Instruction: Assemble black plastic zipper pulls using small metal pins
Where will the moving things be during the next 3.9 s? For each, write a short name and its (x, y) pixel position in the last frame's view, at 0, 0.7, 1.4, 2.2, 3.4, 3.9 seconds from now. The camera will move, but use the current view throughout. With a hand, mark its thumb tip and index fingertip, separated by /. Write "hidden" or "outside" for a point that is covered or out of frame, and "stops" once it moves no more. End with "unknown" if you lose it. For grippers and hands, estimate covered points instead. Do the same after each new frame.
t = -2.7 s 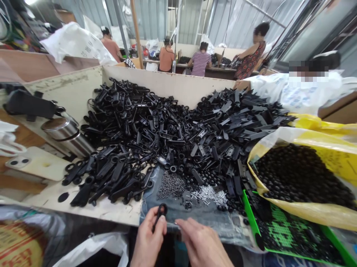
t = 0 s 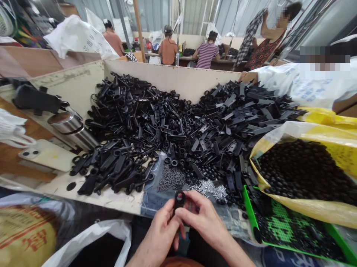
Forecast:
black plastic zipper pull: (178, 203) (174, 211) (176, 205) (164, 236) (130, 194) hidden
left hand: (182, 209)/(185, 201) (174, 219)/(180, 213) (169, 214)/(178, 209) (170, 230)/(168, 238) (127, 205)/(133, 200) (109, 164)/(109, 158)
right hand: (178, 210)/(180, 204) (171, 214)/(177, 217) (175, 204)/(172, 202) (162, 197)/(165, 207) (161, 192)/(160, 186) (154, 147)/(158, 152)

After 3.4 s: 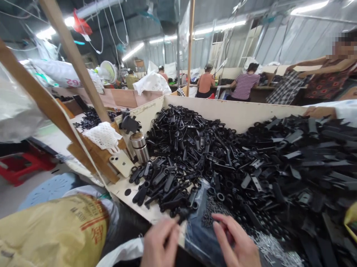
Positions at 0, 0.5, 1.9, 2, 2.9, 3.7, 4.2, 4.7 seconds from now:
black plastic zipper pull: hidden hidden (220, 244) (223, 250) outside outside (223, 262) (221, 262)
left hand: (179, 228)/(182, 225) (164, 179)/(163, 174) (223, 232)/(228, 233) (228, 238)/(233, 239) unknown
right hand: (214, 226)/(211, 218) (199, 171)/(202, 177) (231, 234)/(228, 226) (233, 246)/(229, 236) outside outside/(245, 266) (233, 255)/outside (227, 251)/outside

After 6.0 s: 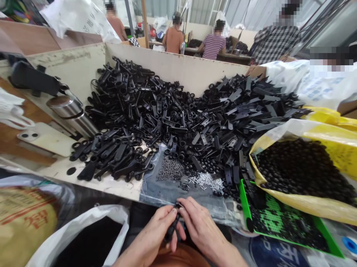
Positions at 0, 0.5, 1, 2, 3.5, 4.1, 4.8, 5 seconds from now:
black plastic zipper pull: (173, 223) (163, 199) (181, 186) (178, 189) (155, 199) (160, 203) (166, 206) (172, 205)
left hand: (180, 205)/(181, 214) (176, 199)/(172, 200) (178, 190)/(181, 189) (175, 190)/(178, 192) (168, 192)/(168, 197) (173, 194)/(171, 204) (178, 194)/(170, 204) (180, 199)/(178, 201)
right hand: (185, 210)/(176, 201) (199, 194)/(196, 196) (192, 188)/(188, 191) (195, 187)/(191, 192) (172, 199)/(171, 203) (175, 196)/(174, 202) (180, 200)/(177, 198) (185, 198)/(183, 197)

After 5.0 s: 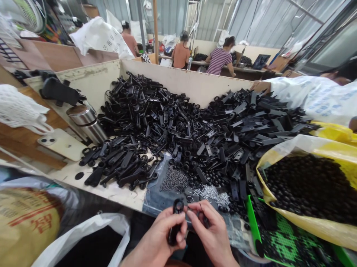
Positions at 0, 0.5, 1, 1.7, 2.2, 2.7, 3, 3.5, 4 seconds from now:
black plastic zipper pull: (176, 219) (178, 215) (179, 213) (172, 213) (172, 214) (172, 216) (171, 217) (172, 216) (163, 199)
left hand: (185, 213)/(183, 214) (183, 230)/(184, 216) (181, 225)/(182, 217) (177, 212)/(178, 217) (176, 211)/(178, 216) (177, 212)/(177, 218) (177, 211)/(176, 219) (177, 217)/(177, 219) (171, 194)/(169, 193)
right hand: (190, 212)/(187, 211) (185, 216)/(182, 216) (185, 215)/(182, 223) (189, 224)/(178, 211) (187, 224)/(177, 219) (186, 224)/(178, 232) (190, 229)/(178, 230) (189, 238)/(179, 228) (178, 165)/(176, 161)

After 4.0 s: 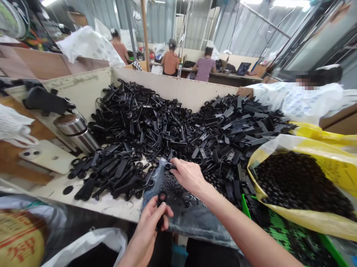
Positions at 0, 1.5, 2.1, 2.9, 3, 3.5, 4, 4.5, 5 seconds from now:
black plastic zipper pull: (161, 207) (171, 209) (172, 206) (174, 203) (173, 203) (185, 220) (175, 218) (122, 177) hidden
left hand: (169, 200)/(167, 200) (175, 207)/(174, 198) (179, 205)/(178, 200) (181, 205)/(180, 199) (180, 205)/(179, 201) (184, 230)/(183, 227) (172, 230)/(176, 225) (124, 177)/(126, 173) (140, 168)/(142, 165)
right hand: (174, 170)/(172, 167) (181, 230)/(175, 220) (181, 230)/(176, 217) (184, 228)/(178, 214) (183, 228)/(177, 215) (175, 221)/(174, 218) (178, 209)/(179, 212) (158, 162)/(159, 162) (179, 165)/(181, 168)

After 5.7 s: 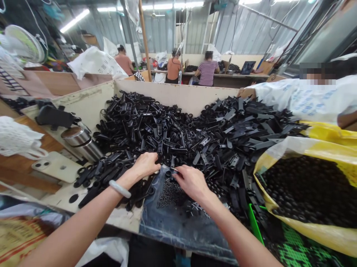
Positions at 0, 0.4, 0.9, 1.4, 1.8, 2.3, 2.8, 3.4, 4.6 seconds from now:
black plastic zipper pull: hidden (147, 181) (167, 227) (176, 239) (174, 245) (174, 254) (171, 247) (166, 246) (164, 254)
left hand: (160, 163)/(157, 163) (151, 180)/(152, 177) (167, 224)/(172, 211) (178, 255)/(184, 228) (177, 258)/(186, 235) (180, 261)/(189, 252) (174, 258)/(176, 241) (174, 247)/(172, 242) (176, 260)/(172, 253)
right hand: (176, 174)/(177, 174) (169, 172)/(171, 171) (183, 216)/(177, 207) (186, 234)/(179, 229) (186, 239)/(177, 238) (186, 247)/(178, 228) (179, 240)/(176, 232) (173, 241)/(169, 230) (172, 238)/(171, 249)

